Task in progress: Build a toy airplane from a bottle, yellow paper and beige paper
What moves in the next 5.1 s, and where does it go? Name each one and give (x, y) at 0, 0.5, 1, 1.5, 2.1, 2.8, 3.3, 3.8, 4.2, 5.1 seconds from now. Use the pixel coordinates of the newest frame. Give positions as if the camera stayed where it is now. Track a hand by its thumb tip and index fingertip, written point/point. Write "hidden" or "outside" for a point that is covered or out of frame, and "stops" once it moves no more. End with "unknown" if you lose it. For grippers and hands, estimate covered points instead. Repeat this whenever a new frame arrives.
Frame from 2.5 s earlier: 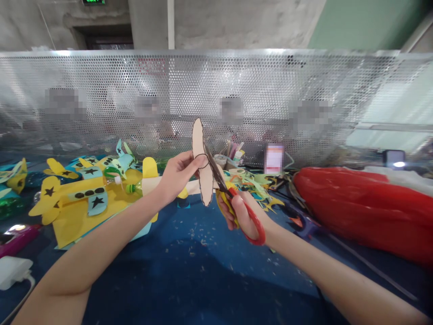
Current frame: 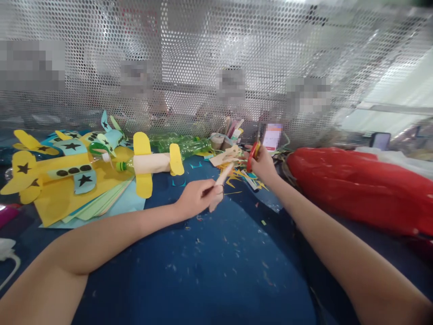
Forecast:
beige paper propeller: (219, 186) (208, 178) (207, 176) (206, 178) (207, 178) (211, 175) (209, 174) (209, 188) (186, 210) (212, 211)
red and yellow scissors: (254, 152) (217, 177) (222, 181) (229, 187) stops
bottle airplane with beige body and yellow wings: (150, 163) (150, 163) (150, 163) (150, 163) (150, 163) (150, 163) (151, 163) (167, 172) (196, 165) (204, 165)
left hand: (220, 187)/(214, 199) (204, 176)/(207, 183) (208, 175)/(208, 182) (202, 172)/(204, 180) (194, 168)/(203, 172) (177, 139)/(176, 145) (123, 173)/(131, 164) (147, 187)/(146, 179) (186, 185)/(186, 180) (202, 197)/(210, 189)
right hand: (241, 152)/(244, 151) (217, 169)/(220, 177) (206, 177)/(209, 176) (207, 178)/(209, 179) (208, 178)/(210, 179) (210, 174)/(214, 174) (211, 176)/(212, 177) (215, 185)/(213, 186) (195, 204)/(192, 207) (282, 186)/(298, 193)

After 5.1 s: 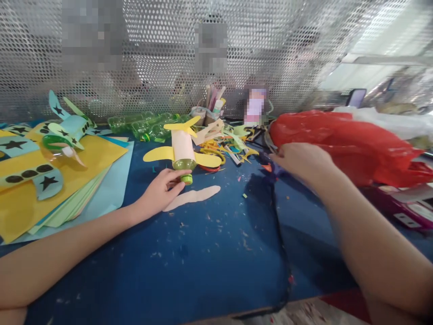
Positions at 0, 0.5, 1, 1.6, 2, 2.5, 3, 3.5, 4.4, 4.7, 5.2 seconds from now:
blue hot glue gun: (271, 166) (271, 164) (258, 172) (231, 188) (220, 191) (221, 189) (219, 190) (222, 183) (215, 199) (215, 202) (211, 204)
left hand: (182, 182)/(191, 172) (186, 191)/(192, 172) (188, 194)/(193, 171) (185, 198)/(193, 172) (187, 198)/(193, 172) (184, 199)/(192, 172) (185, 199)/(193, 172) (184, 200)/(192, 172) (185, 194)/(188, 167) stops

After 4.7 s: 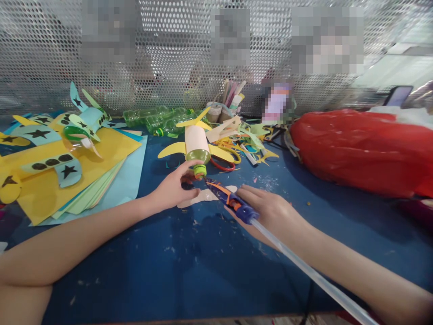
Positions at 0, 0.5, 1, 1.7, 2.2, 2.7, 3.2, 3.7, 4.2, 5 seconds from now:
beige paper propeller: (205, 195) (205, 195) (205, 195) (205, 195) (205, 195) (205, 195) (205, 193) (205, 179) (207, 176) (205, 175)
blue hot glue gun: (235, 203) (230, 205) (232, 205) (240, 202) (266, 187) (288, 174) (290, 178) stops
left hand: (198, 191)/(204, 165) (196, 191)/(203, 164) (196, 190)/(203, 164) (196, 189)/(203, 164) (196, 186)/(203, 165) (195, 181)/(202, 166) (194, 178)/(203, 164) (193, 165)/(205, 163) (207, 186)/(207, 166) (204, 179)/(207, 167)

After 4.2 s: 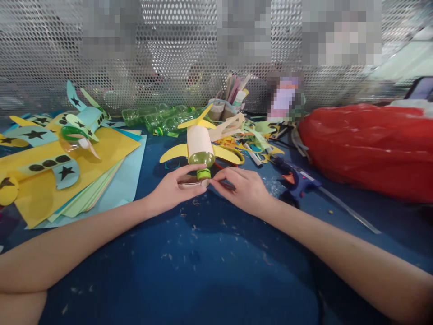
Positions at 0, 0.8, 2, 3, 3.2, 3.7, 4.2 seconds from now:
left hand: (207, 189)/(207, 167) (204, 182)/(207, 168) stops
right hand: (212, 179)/(215, 183) (209, 178)/(214, 181) (207, 184)/(211, 184) (207, 184)/(211, 184) (203, 188)/(210, 184) (207, 183)/(209, 184) (205, 185)/(209, 183)

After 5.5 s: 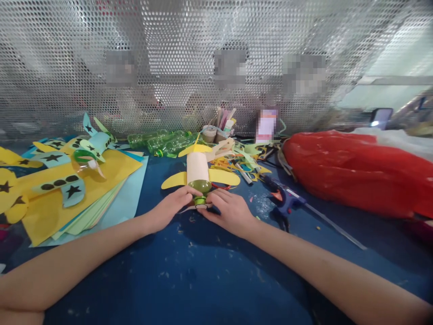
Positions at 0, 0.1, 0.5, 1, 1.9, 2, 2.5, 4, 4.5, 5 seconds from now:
beige paper propeller: (200, 207) (201, 207) (194, 199) (182, 197) (144, 192) stops
bottle airplane with beige body and yellow wings: (198, 169) (199, 169) (204, 164) (207, 171) (182, 181) (179, 183) stops
left hand: (193, 193)/(201, 197) (197, 198)/(201, 197) (194, 193)/(194, 191) (181, 187)/(177, 183) (157, 176)/(157, 175) (155, 161)/(153, 165) (150, 147)/(150, 164) (220, 268)/(220, 254) (222, 270)/(218, 254) (222, 270)/(215, 255)
right hand: (200, 207)/(209, 208) (200, 208)/(208, 207) (203, 207)/(199, 202) (199, 215)/(202, 213) (203, 217)/(205, 221) (203, 216)/(207, 221) (228, 177)/(227, 180) (221, 162)/(216, 150) (208, 145)/(209, 146) (204, 154)/(206, 149)

